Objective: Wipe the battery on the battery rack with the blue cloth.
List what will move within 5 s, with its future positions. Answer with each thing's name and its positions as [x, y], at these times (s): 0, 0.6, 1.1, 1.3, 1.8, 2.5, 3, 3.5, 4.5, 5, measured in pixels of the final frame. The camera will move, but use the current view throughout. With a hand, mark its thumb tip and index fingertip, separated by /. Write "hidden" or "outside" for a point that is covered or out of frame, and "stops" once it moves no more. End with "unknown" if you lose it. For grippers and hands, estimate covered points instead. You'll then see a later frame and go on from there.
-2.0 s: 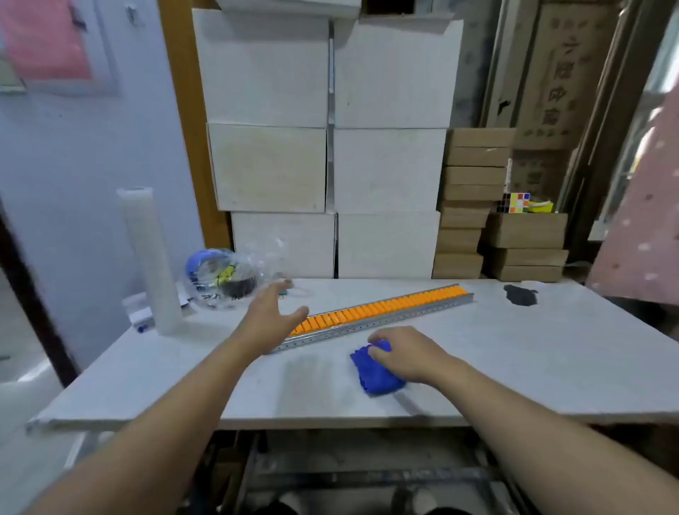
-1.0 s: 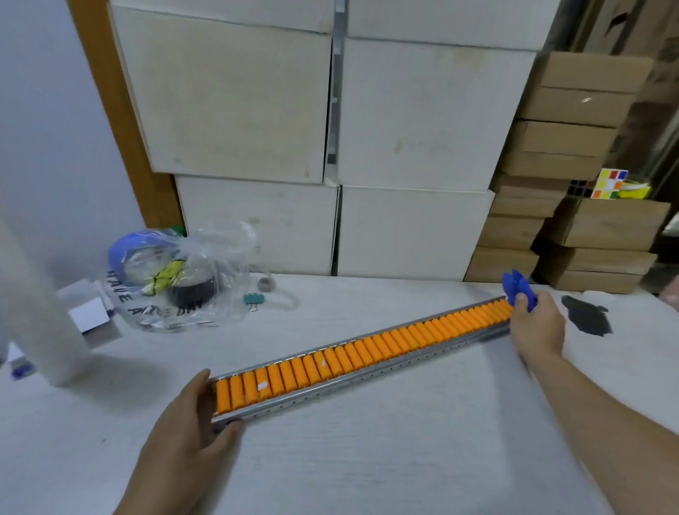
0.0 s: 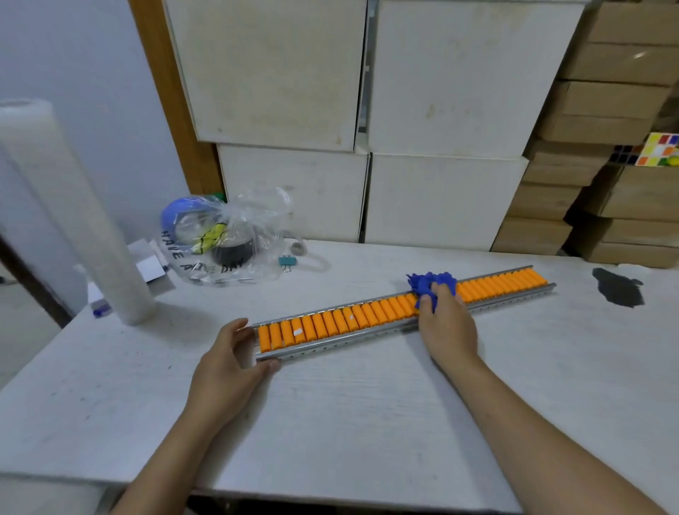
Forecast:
blue cloth: [432, 288] [238, 342] [415, 291] [421, 298] [353, 327] [344, 335] [457, 284] [518, 262] [276, 318] [326, 414]
left hand: [276, 363]/[249, 319] [261, 351]/[244, 337] [276, 362]/[250, 316] [229, 330]/[237, 322] [214, 362]/[233, 350] [332, 450]/[317, 402] [288, 364]/[254, 310] [276, 362]/[248, 311] [277, 360]/[235, 309] [278, 360]/[245, 311]
right hand: [429, 293]/[428, 303] [245, 325]/[248, 344] [432, 279]/[419, 274] [435, 285]/[424, 280] [373, 312]/[358, 314] [367, 321]/[368, 332] [478, 275]/[468, 274] [526, 263]/[525, 269] [303, 320]/[288, 313] [321, 354]/[300, 342]

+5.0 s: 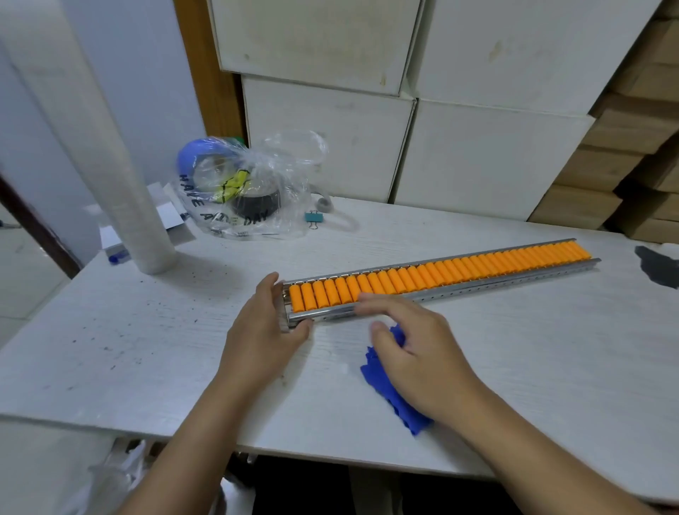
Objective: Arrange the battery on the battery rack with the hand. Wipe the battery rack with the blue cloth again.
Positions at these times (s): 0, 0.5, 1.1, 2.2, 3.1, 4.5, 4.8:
blue cloth: [390, 382] [420, 373] [420, 373] [420, 373] [420, 373] [571, 235] [501, 250]
left hand: [311, 320]/[276, 268] [311, 321]/[277, 269] [312, 321]/[277, 271] [315, 323]/[286, 276] [314, 321]/[294, 275] [305, 327]/[291, 282] [305, 323]/[292, 284]
right hand: [370, 317]/[347, 303] [312, 312]/[335, 268] [429, 261]/[428, 241] [528, 252]/[532, 242] [562, 249]/[566, 245] [585, 238]/[579, 251] [507, 254]/[502, 260]

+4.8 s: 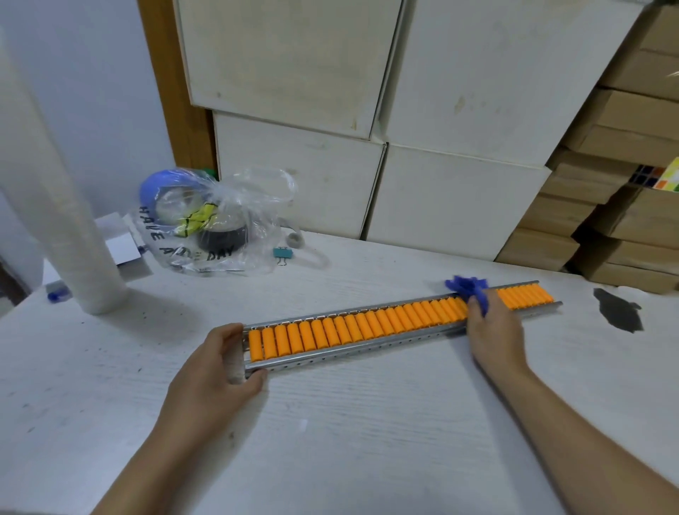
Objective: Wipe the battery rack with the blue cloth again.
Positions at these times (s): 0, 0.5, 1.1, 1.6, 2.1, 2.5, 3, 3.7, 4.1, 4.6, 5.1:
blue cloth: [469, 291] [242, 330] [361, 440] [375, 458] [375, 458] [375, 458] [363, 456] [527, 277] [488, 286] [387, 302] [243, 336]
left hand: [262, 373]/[251, 329] [257, 366]/[220, 322] [264, 371]/[237, 316] [262, 372]/[244, 321] [264, 371]/[238, 314] [265, 375]/[238, 314] [270, 373]/[238, 317] [263, 375]/[239, 306] [262, 375]/[230, 310] [261, 371]/[223, 311] [253, 353]/[196, 311]
right hand: [473, 298]/[468, 303] [251, 327]/[238, 339] outside/[338, 421] [225, 384]/[231, 333] [374, 347]/[362, 307] [554, 282]/[556, 278] [376, 506]/[351, 462] [538, 277]/[536, 282] [492, 291]/[492, 293] [380, 318]/[392, 292] [243, 362]/[238, 329]

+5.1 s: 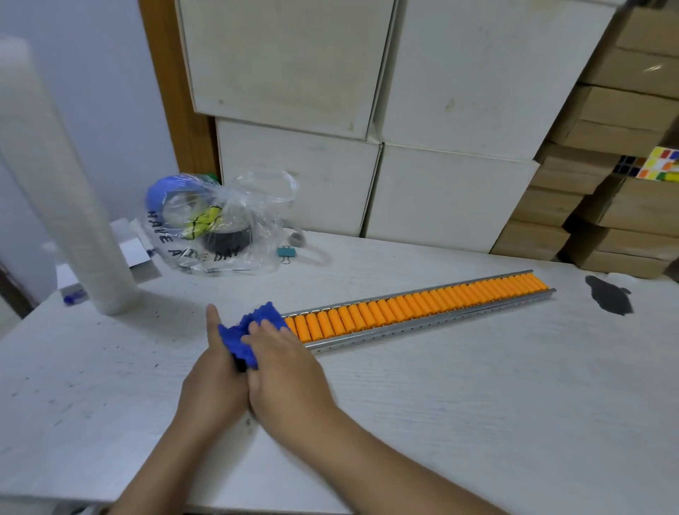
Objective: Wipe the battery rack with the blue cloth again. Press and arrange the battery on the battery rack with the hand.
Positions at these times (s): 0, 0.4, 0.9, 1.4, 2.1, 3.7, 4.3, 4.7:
blue cloth: [251, 332] [402, 277] [525, 269] [433, 288] [243, 335] hidden hidden [312, 336]
left hand: [264, 345]/[207, 308] [273, 361]/[247, 315] [275, 363]/[249, 310] [273, 362]/[241, 315] [257, 359]/[222, 303] unknown
right hand: [255, 354]/[248, 323] [418, 270]/[403, 266] [524, 272]/[527, 282] [430, 301]/[437, 286] [242, 345]/[233, 348] unknown

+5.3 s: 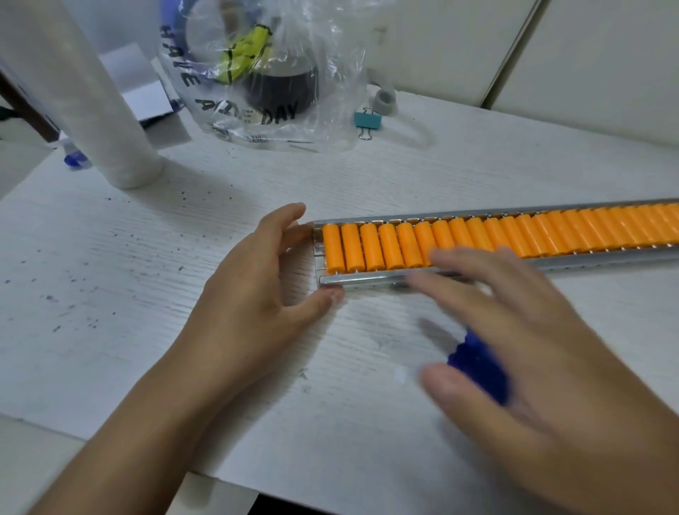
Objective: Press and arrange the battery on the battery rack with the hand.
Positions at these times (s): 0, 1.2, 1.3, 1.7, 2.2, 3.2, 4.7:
left hand: [349, 300]/[310, 202] [343, 299]/[319, 217] [337, 299]/[319, 220] [341, 299]/[314, 213] [357, 307]/[328, 219] [355, 303]/[327, 215] [355, 304]/[324, 214]
right hand: [436, 354]/[417, 263] [292, 306]/[315, 221] [282, 308]/[301, 235] [399, 282]/[409, 219] [484, 267]/[477, 207] [545, 273]/[539, 212] outside/[678, 203]

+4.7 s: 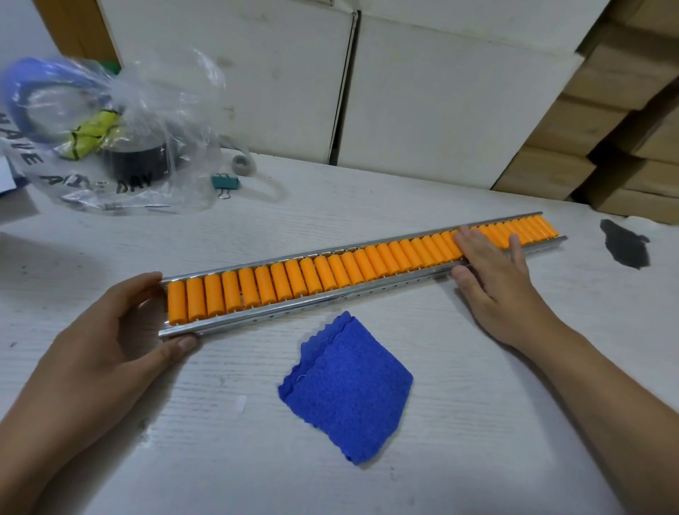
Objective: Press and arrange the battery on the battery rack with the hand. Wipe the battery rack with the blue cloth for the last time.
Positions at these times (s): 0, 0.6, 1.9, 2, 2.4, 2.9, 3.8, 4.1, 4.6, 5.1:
blue cloth: [347, 385] [347, 385] [344, 384] [345, 384] [613, 192] [537, 213] [275, 267] [135, 288] [281, 264] [450, 232]
left hand: [194, 349]/[166, 272] [193, 347]/[171, 273] [201, 344]/[178, 279] [197, 345]/[175, 276] [190, 347]/[164, 274] [190, 352]/[167, 277] [188, 344]/[161, 277] [168, 346]/[166, 298] [188, 344]/[170, 281] [190, 351]/[168, 275]
right hand: [458, 265]/[453, 230] [523, 245]/[520, 218] [339, 461]/[324, 375] [355, 444]/[336, 405] [627, 197]/[615, 208] [540, 221]/[539, 227] [272, 291]/[275, 285] [167, 324]/[163, 274] [294, 296]/[292, 257] [457, 253]/[458, 224]

